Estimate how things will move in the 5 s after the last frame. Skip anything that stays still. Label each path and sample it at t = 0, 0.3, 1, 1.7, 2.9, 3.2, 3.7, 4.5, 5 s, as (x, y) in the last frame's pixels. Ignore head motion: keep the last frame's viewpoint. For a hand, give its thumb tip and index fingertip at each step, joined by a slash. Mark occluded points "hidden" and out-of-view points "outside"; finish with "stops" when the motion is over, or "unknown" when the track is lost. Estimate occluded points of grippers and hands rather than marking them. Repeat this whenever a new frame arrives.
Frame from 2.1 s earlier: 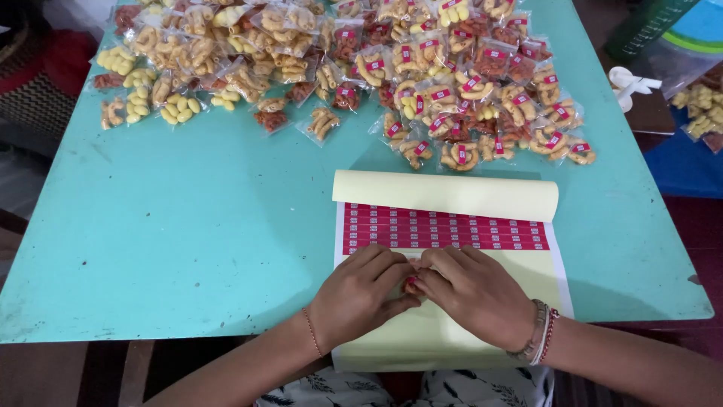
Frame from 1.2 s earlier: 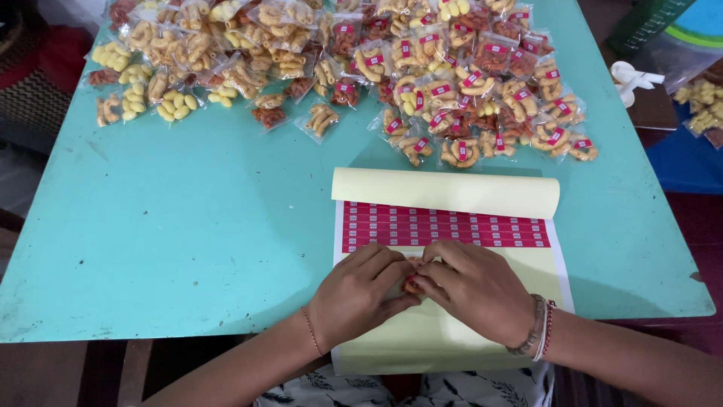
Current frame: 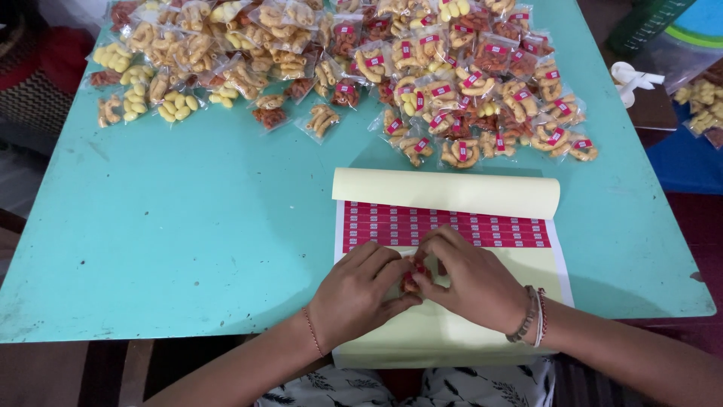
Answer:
small clear packet of red snacks: (415, 275) (411, 271) (403, 262) (405, 261) stops
left hand: (421, 288)/(409, 269) (422, 291)/(407, 262) (420, 286)/(397, 259) (419, 282)/(391, 264) (418, 281)/(399, 260) (420, 281)/(396, 261) (424, 291)/(401, 257) (416, 291)/(411, 258) (413, 301)/(406, 259)
right hand: (416, 280)/(423, 265) (420, 275)/(420, 256) (423, 296)/(408, 257) (423, 295)/(417, 263) (420, 293)/(407, 256) (420, 294)/(409, 256) (422, 292)/(411, 255) (423, 291)/(411, 252) (424, 289)/(412, 250)

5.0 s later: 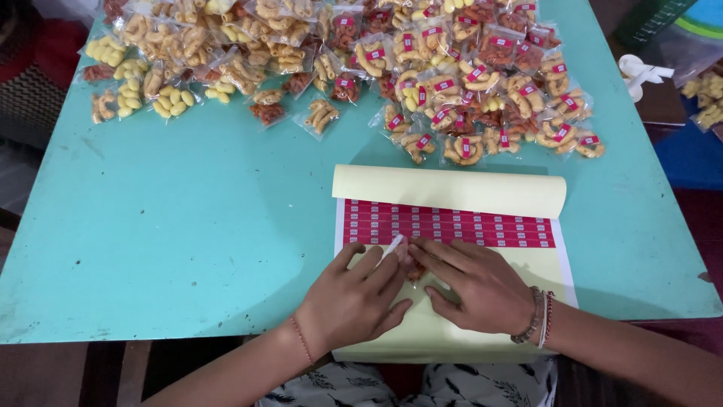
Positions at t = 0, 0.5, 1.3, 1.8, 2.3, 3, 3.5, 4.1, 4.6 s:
small clear packet of red snacks: (410, 261) (408, 262) (407, 261) (407, 261) (407, 261) (407, 261) (409, 260) (441, 233) (517, 31)
left hand: (413, 302)/(407, 259) (396, 312)/(403, 258) (409, 321)/(407, 266) (407, 317)/(401, 267) (403, 313)/(396, 271) (401, 307)/(402, 266) (403, 316)/(407, 273) (392, 302)/(402, 253) (251, 171)/(245, 149)
right hand: (425, 289)/(413, 248) (425, 289)/(410, 249) (424, 289)/(408, 249) (424, 288)/(407, 249) (425, 287)/(407, 249) (426, 287)/(408, 249) (415, 297)/(407, 252) (443, 257)/(433, 225) (509, 48)/(525, 32)

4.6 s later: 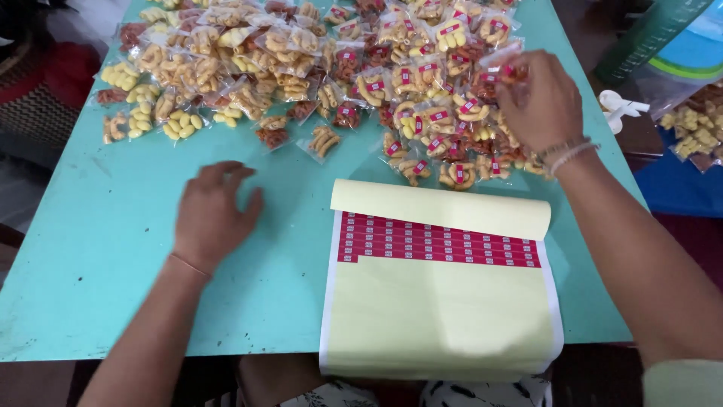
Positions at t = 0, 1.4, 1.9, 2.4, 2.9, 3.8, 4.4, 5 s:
small clear packet of red snacks: (505, 70) (512, 97) stops
small clear packet of red snacks: (272, 137) (307, 188) (392, 264) stops
left hand: (257, 192)/(251, 171) (291, 187)/(303, 178) (355, 248)/(349, 238) (351, 260)/(343, 259) (350, 260)/(342, 269) (342, 257)/(339, 278) (353, 263)/(338, 277) (348, 257)/(343, 267)
right hand: (498, 85)/(512, 71) (442, 278)/(434, 256) (441, 278)/(435, 256) (441, 278)/(432, 253) (425, 305)/(407, 261) (422, 309)/(403, 270) stops

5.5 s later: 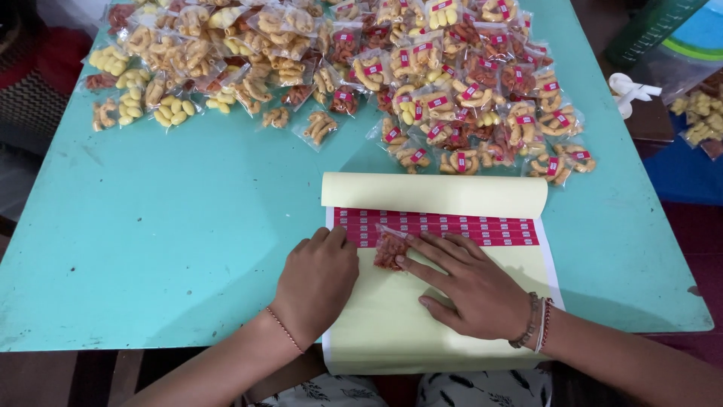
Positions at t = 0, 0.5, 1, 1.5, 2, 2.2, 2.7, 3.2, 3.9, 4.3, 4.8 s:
left hand: (326, 263)/(340, 274) (323, 256)/(337, 267) (344, 251)/(339, 259) (319, 263)/(339, 272) (330, 254)/(338, 263) (333, 253)/(338, 258) (328, 265)/(341, 277) (322, 262)/(337, 272) (336, 252)/(343, 260) (329, 247)/(339, 256) (349, 254)/(341, 259)

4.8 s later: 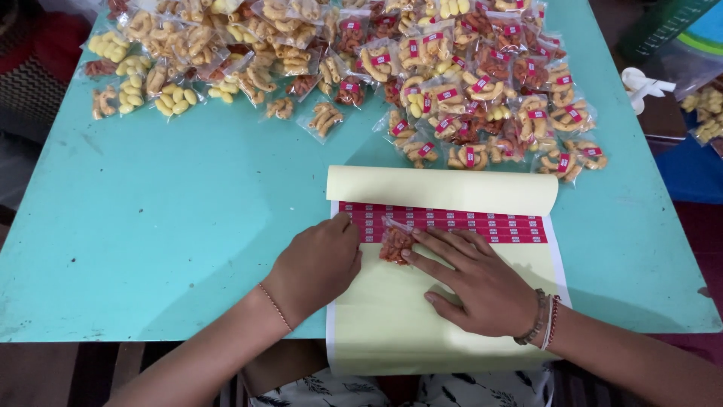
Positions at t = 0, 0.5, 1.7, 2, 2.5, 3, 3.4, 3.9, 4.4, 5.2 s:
small clear packet of red snacks: (396, 243) (397, 242) (398, 243) (398, 243) (399, 243) (398, 244) (398, 243) (399, 243) (401, 241) (415, 239)
left hand: (355, 248)/(346, 253) (332, 252)/(341, 257) (333, 252)/(343, 257) (344, 251)/(341, 254) (345, 250)/(364, 241) (345, 250)/(358, 252) (347, 245)/(342, 254) (350, 252)/(347, 251) (334, 244)/(343, 261) (346, 237)/(338, 247)

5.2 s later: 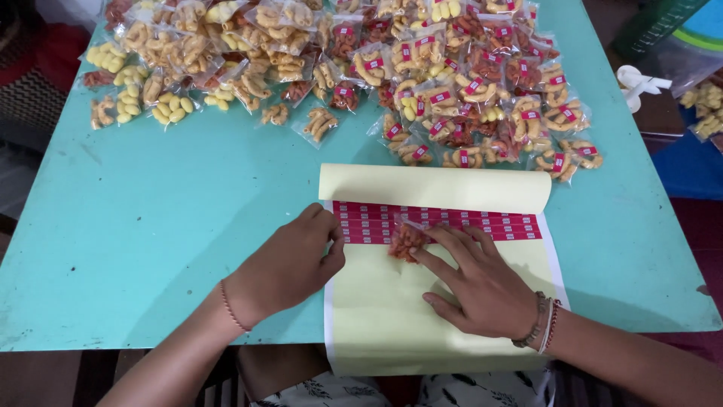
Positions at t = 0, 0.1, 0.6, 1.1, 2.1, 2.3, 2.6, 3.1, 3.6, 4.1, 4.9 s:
small clear packet of red snacks: (409, 241) (413, 242) (413, 242) (411, 241) (410, 240) (410, 240) (410, 240) (412, 246) (415, 254) (420, 260) (426, 260)
small red label sticker: hidden hidden (337, 238) (394, 274) (417, 295) (421, 293) (432, 267) (422, 256) (418, 255) (425, 250) (435, 255)
left hand: (340, 241)/(333, 251) (342, 241)/(325, 255) (334, 228)/(315, 252) (389, 270)/(383, 277) (417, 295)/(409, 296) (419, 303)/(410, 300) (389, 275)/(397, 262) (394, 264)/(400, 259) (398, 288)/(411, 272) (397, 289)/(414, 274) (398, 292)/(418, 274)
right hand: (424, 296)/(416, 254) (425, 296)/(419, 256) (424, 294)/(418, 254) (434, 279)/(434, 250) (422, 301)/(420, 291) (425, 300)/(422, 286) (427, 272)/(425, 261) (428, 263)/(424, 252) (428, 266)/(423, 264) (436, 261)/(427, 254) (451, 263)/(442, 259)

